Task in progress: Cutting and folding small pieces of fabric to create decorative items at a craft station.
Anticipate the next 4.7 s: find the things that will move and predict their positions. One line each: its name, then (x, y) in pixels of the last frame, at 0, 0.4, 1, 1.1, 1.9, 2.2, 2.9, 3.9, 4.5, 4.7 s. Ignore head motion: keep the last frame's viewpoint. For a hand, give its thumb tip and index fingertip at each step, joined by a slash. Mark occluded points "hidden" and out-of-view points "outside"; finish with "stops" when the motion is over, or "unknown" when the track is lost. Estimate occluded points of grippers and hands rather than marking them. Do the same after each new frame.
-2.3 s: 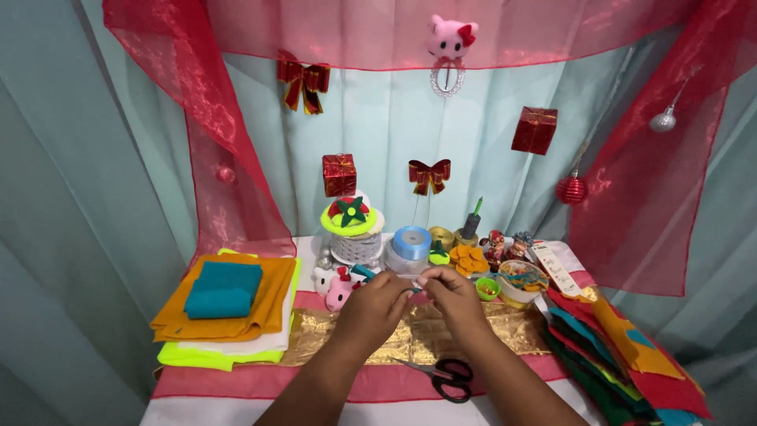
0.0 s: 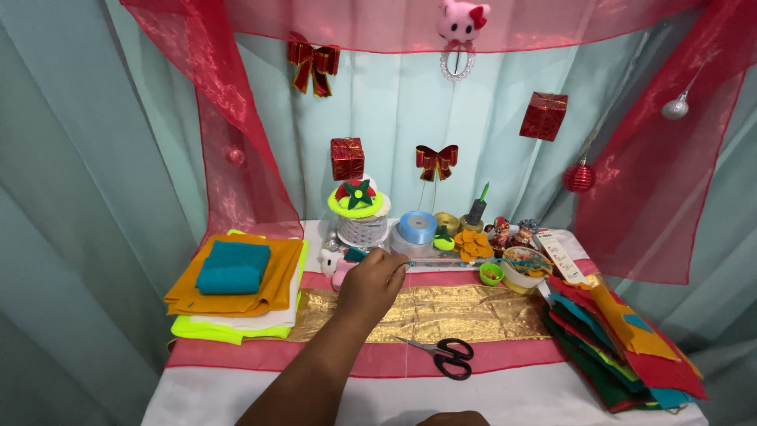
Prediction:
left hand: (405, 267)/(408, 260) (404, 268)/(407, 262) (398, 271)/(401, 260) (398, 270)/(400, 259) (395, 269)/(396, 260) (398, 268)/(396, 273) (401, 269)/(398, 267) (392, 268)/(395, 260) (393, 269)/(397, 263) (394, 270)/(398, 265)

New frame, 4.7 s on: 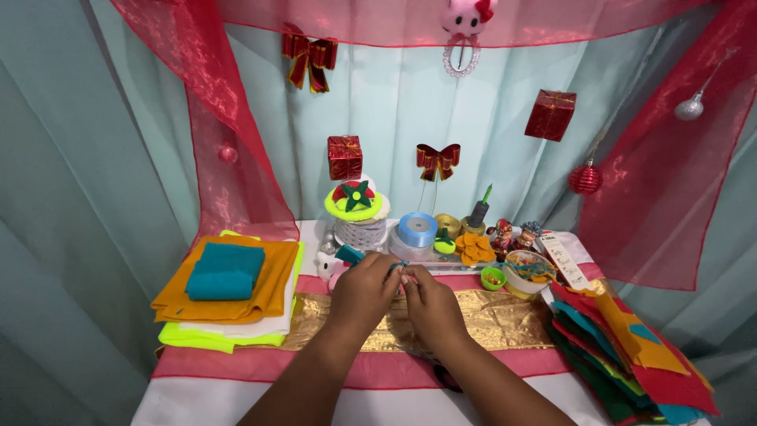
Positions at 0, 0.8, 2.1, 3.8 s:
right hand: (406, 279)/(401, 276) (411, 275)/(404, 285) (411, 266)/(403, 254) unknown

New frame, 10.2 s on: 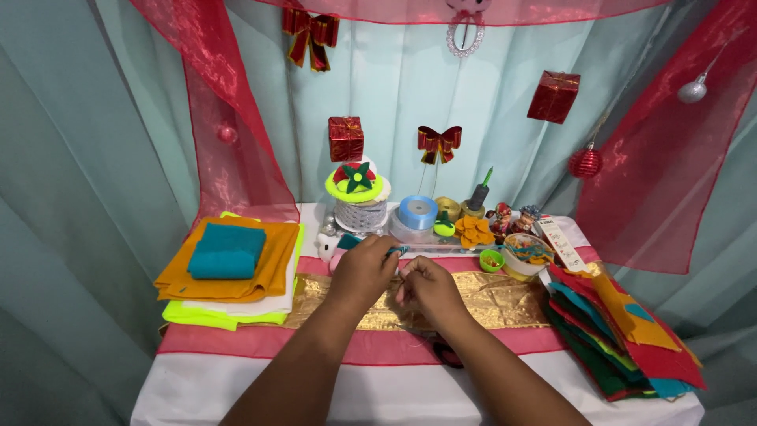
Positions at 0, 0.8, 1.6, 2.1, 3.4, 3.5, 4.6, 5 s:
sewing needle with white thread: (400, 271) hidden hidden hidden hidden hidden hidden (402, 247)
right hand: (405, 270)/(401, 276) (409, 256)/(412, 256) (434, 306)/(440, 286) (399, 372)/(397, 379) (469, 291)/(459, 296) (501, 243)/(485, 250) (410, 244)/(401, 236) (403, 254)/(403, 255)

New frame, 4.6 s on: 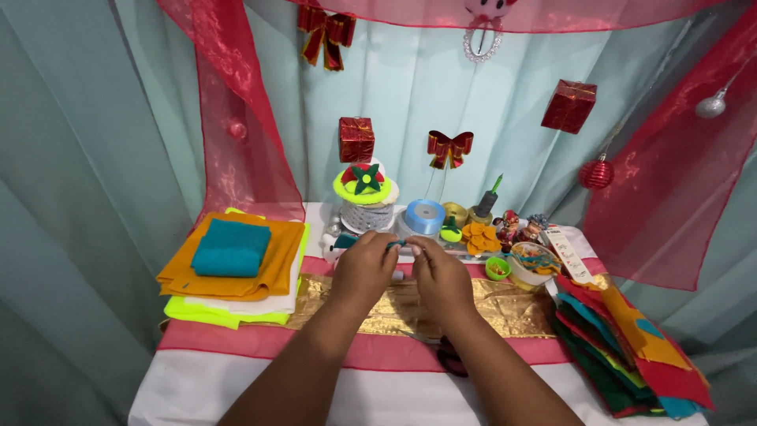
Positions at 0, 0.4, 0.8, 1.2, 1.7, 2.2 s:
right hand: (417, 250)/(409, 241) (410, 259)/(410, 260) (410, 260)/(408, 259) (410, 259)/(409, 259) (411, 260)/(408, 262) (402, 267)/(399, 250)

